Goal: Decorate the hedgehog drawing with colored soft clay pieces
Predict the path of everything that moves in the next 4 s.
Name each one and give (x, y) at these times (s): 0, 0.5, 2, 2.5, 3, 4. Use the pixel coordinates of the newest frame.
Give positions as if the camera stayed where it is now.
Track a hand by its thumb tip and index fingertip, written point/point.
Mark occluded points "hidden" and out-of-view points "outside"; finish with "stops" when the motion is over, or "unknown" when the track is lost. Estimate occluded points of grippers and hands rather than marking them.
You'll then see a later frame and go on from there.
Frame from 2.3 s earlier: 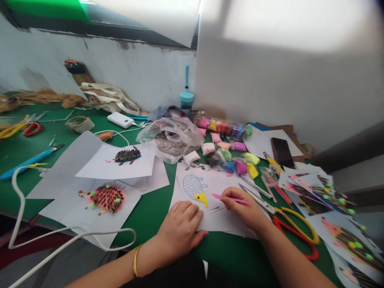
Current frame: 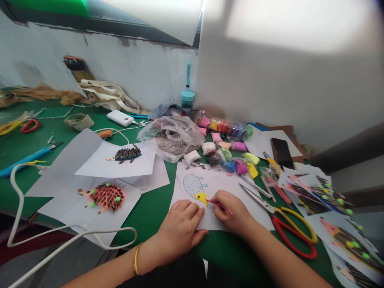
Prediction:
pink clay sculpting tool: (220, 206) (220, 209) (219, 213) stops
right hand: (219, 205)/(214, 207) (221, 208)/(217, 210) (221, 209)/(217, 213) (221, 210)/(216, 214) (219, 209)/(214, 211) (220, 213)/(216, 216)

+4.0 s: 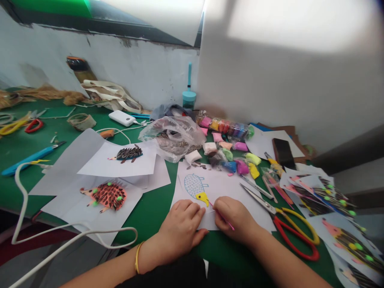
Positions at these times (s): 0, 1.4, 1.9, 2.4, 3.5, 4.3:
pink clay sculpting tool: (221, 215) (224, 210) (223, 211) (220, 218) (248, 196) (256, 197)
blue hedgehog drawing with yellow clay face: (196, 188) (196, 188) (196, 188) (196, 188) (203, 194) (213, 188)
left hand: (205, 231)/(206, 210) (205, 231)/(206, 211) (205, 232)/(206, 211) (205, 231)/(206, 210) (203, 231)/(205, 219) (199, 203)/(197, 183)
right hand: (221, 213)/(217, 216) (221, 208)/(218, 209) (220, 209)/(217, 211) (218, 214)/(217, 220) (255, 189)/(247, 181) (230, 198)/(225, 198)

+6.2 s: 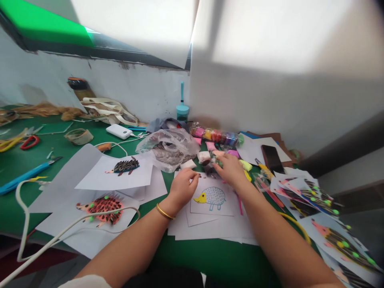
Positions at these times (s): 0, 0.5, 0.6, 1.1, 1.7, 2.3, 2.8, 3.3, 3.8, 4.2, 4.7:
small plastic packet of brown clay: (214, 162) (202, 151) (203, 156) (208, 183) (209, 182) (208, 184) (208, 186) (208, 187) (219, 174) (210, 169) (212, 171)
left hand: (198, 175)/(200, 179) (196, 174)/(198, 177) (195, 173)/(196, 173) (205, 181)/(202, 184) (206, 181)/(205, 182) (207, 183)/(210, 182) (206, 185)/(206, 188) (206, 184)/(205, 187) (191, 168)/(193, 177) (200, 174)/(197, 170) (196, 171)/(196, 179)
right hand: (214, 163)/(216, 159) (205, 155)/(205, 150) (206, 161)/(204, 156) (209, 190)/(207, 177) (212, 188)/(210, 181) (211, 189)/(209, 184) (212, 189)/(209, 186) (211, 190)/(209, 187) (220, 176)/(220, 175) (213, 173)/(211, 173) (222, 184)/(218, 177)

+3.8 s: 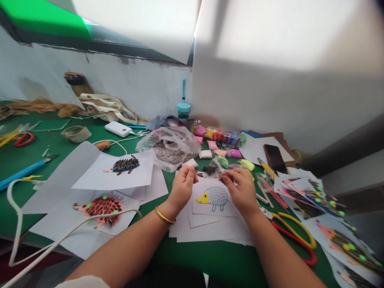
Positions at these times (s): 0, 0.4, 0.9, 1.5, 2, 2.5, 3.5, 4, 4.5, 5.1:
small plastic packet of brown clay: (223, 174) (213, 169) (216, 171) (216, 171) (216, 171) (216, 171) (209, 175) (209, 182) (211, 181) (216, 174)
left hand: (194, 168)/(196, 177) (203, 174)/(199, 169) (199, 170)/(199, 179) (204, 175)/(201, 185) (206, 178)/(204, 185) (206, 177)/(205, 184) (204, 177)/(202, 176) (208, 183)/(209, 182) (201, 178)/(201, 181) (203, 174)/(204, 174)
right hand: (223, 176)/(223, 175) (215, 173)/(213, 173) (225, 184)/(222, 177) (219, 189)/(214, 183) (220, 190)/(214, 182) (220, 189)/(214, 181) (216, 177)/(212, 173) (213, 183)/(209, 181) (217, 180)/(213, 178) (221, 175)/(215, 170)

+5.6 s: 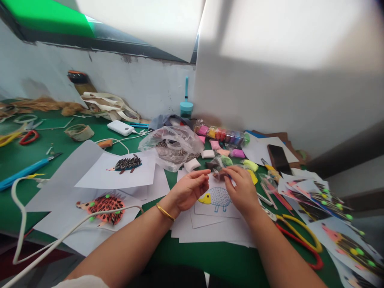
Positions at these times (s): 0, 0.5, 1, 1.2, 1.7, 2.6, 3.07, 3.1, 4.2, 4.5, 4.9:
tiny brown clay piece: (208, 177) (208, 178) (209, 178) (209, 179) (211, 181) (211, 181) (211, 180) (211, 180) (210, 187) (202, 195) (198, 197)
left hand: (207, 176)/(207, 172) (209, 178)/(209, 175) (210, 176)/(211, 174) (213, 181)/(211, 173) (212, 179)/(211, 173) (214, 181)/(212, 174) (214, 181)/(212, 174) (214, 182)/(211, 174) (214, 180)/(212, 176) (196, 164)/(200, 169) (196, 164)/(199, 170)
right hand: (227, 176)/(222, 169) (226, 182)/(220, 174) (219, 190)/(213, 181) (218, 190)/(213, 180) (216, 190)/(211, 182) (213, 189)/(211, 181) (213, 189)/(211, 179) (213, 189)/(211, 179) (213, 189)/(211, 187) (205, 193)/(203, 193) (201, 197)/(198, 197)

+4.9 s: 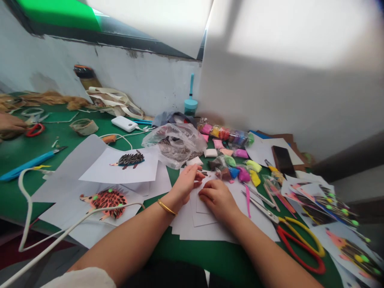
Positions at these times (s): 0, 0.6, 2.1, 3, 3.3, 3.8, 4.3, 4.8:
blue hedgehog drawing with yellow clay face: (205, 206) (205, 206) (218, 198) stops
left hand: (199, 162)/(202, 169) (199, 163)/(202, 169) (198, 163)/(202, 169) (205, 216)/(217, 184) (207, 216)/(216, 184) (203, 177)/(203, 182) (203, 175)/(202, 179) (209, 182)/(216, 175)
right hand: (202, 195)/(199, 195) (206, 197)/(198, 196) (236, 189)/(224, 183) (240, 193)/(228, 184) (238, 192)/(227, 184) (239, 186)/(234, 185) (247, 177)/(243, 176) (225, 173)/(222, 170)

